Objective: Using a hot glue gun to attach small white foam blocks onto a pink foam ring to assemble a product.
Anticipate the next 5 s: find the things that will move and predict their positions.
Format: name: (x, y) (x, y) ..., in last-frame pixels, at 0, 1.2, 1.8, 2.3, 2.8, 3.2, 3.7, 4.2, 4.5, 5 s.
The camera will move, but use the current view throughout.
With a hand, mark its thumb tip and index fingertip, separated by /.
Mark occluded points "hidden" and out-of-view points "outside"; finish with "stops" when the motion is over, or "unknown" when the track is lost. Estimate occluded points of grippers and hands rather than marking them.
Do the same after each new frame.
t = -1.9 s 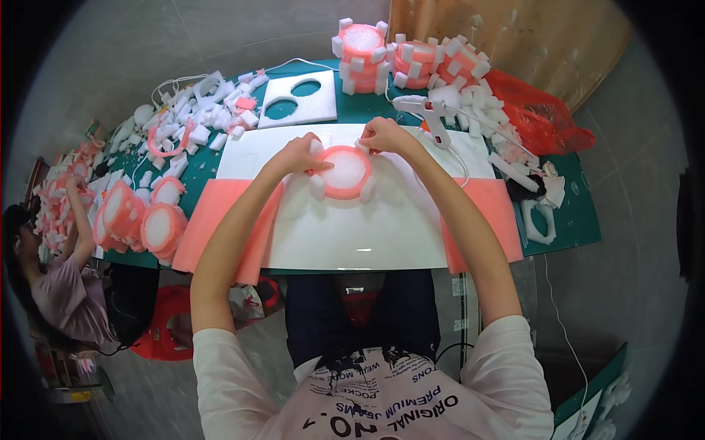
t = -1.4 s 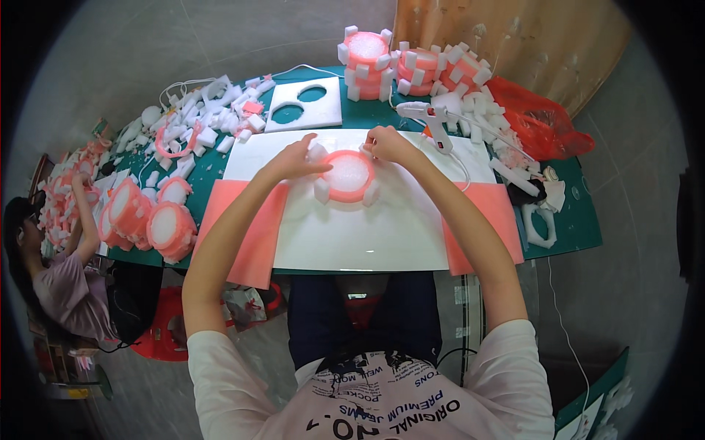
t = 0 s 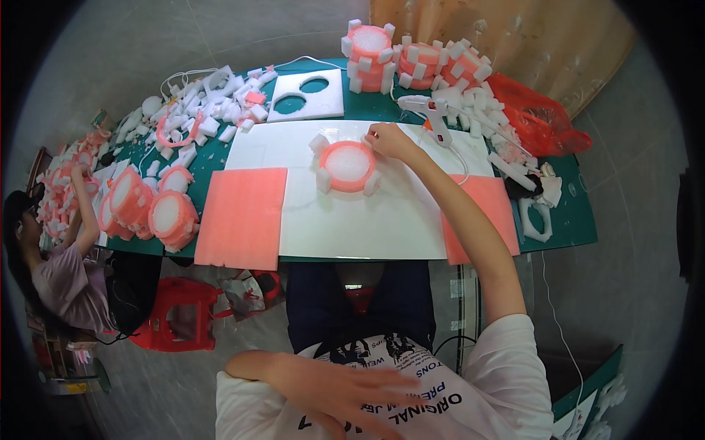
left hand: outside (344, 305)/(349, 306) (352, 260)/(357, 261) (363, 264)/(369, 265) (359, 271)/(366, 271) (360, 336)/(365, 334) (313, 155)/(328, 136) (319, 156)/(325, 145) stops
right hand: (364, 139)/(369, 139) (399, 303)/(389, 302) (418, 242)/(399, 243) (407, 247)/(395, 251) (401, 230)/(388, 231) (395, 143)/(387, 136) (371, 141)/(369, 143) (371, 146)/(371, 151) stops

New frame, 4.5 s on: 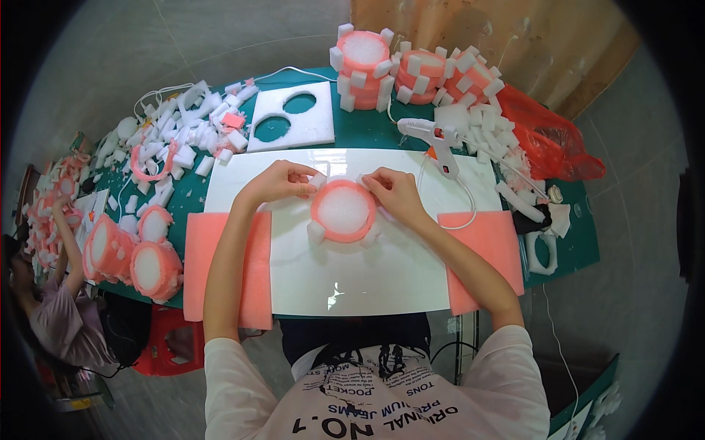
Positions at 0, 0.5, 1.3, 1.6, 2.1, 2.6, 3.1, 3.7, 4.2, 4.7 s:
left hand: (314, 192)/(316, 177) (310, 192)/(318, 176) (271, 245)/(269, 215) (256, 272)/(269, 266) unknown

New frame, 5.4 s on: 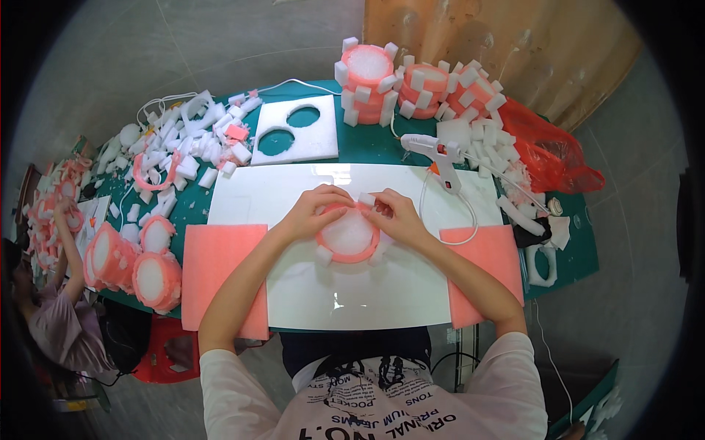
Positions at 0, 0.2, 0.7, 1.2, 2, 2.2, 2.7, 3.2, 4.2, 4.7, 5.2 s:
left hand: (343, 214)/(351, 207) (341, 214)/(349, 207) (332, 206)/(346, 205) (335, 208)/(347, 205) (339, 228)/(351, 216) (338, 225)/(352, 217) (335, 226)/(350, 217) (341, 221)/(345, 218) (343, 217)/(349, 204) (348, 221)/(370, 197) (349, 219)/(369, 205)
right hand: (367, 213)/(365, 198) (364, 217)/(365, 198) (365, 217)/(366, 194) (365, 218)/(367, 198) (365, 217)/(365, 193) (366, 214)/(367, 189) (370, 209)/(372, 203) (366, 214)/(371, 206) (364, 214)/(370, 204) (368, 209)/(378, 203) (371, 228)/(380, 224)

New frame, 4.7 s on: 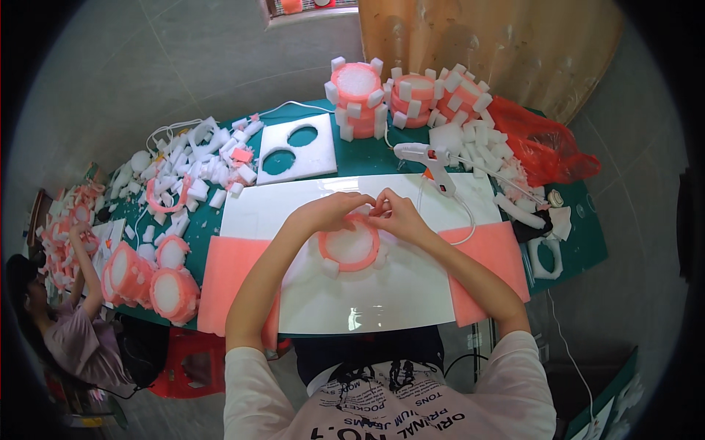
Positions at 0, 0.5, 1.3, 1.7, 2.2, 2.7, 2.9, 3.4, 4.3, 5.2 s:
left hand: (350, 231)/(370, 207) (351, 229)/(369, 215) (349, 228)/(365, 214) (350, 225)/(368, 213) (351, 230)/(367, 215) (352, 228)/(367, 213) (353, 230)/(369, 214) (354, 230)/(372, 213) (356, 234)/(370, 213) (346, 247)/(365, 217)
right hand: (368, 219)/(377, 212) (369, 235)/(377, 230) (276, 346)/(259, 326) (289, 340)/(275, 326) (356, 382)/(351, 376) (368, 366)/(362, 361) (364, 366)/(360, 362) (360, 369)/(357, 364) stops

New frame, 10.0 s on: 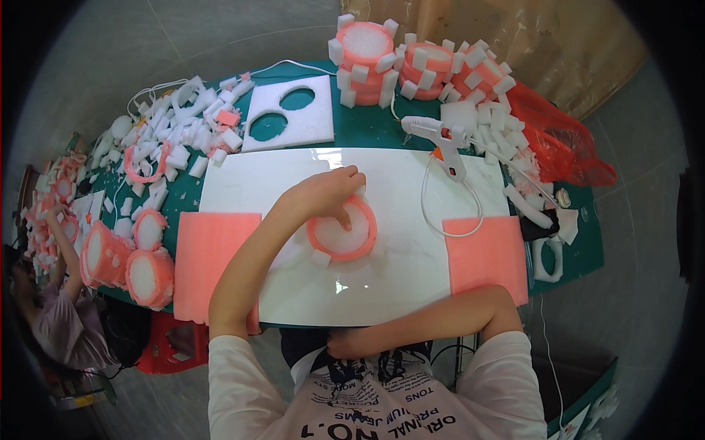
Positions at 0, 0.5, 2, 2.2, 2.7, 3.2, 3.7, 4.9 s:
pink foam ring with white blocks: (342, 228) (342, 228) (342, 228) (342, 228) (344, 228) (344, 228) (343, 226) (354, 247)
left hand: (340, 228)/(357, 194) (340, 228)/(357, 193) (343, 226)/(360, 195) (344, 226)/(360, 195) (346, 227)/(361, 194) (346, 227)/(361, 193) (344, 223)/(359, 191) (351, 184)/(358, 201)
right hand: (349, 352)/(346, 347) (346, 350)/(345, 347) (348, 352)/(345, 347) (348, 351)/(346, 347) (348, 349)/(348, 346) (325, 310)/(321, 301) (343, 261)/(333, 253) (349, 289)/(339, 277)

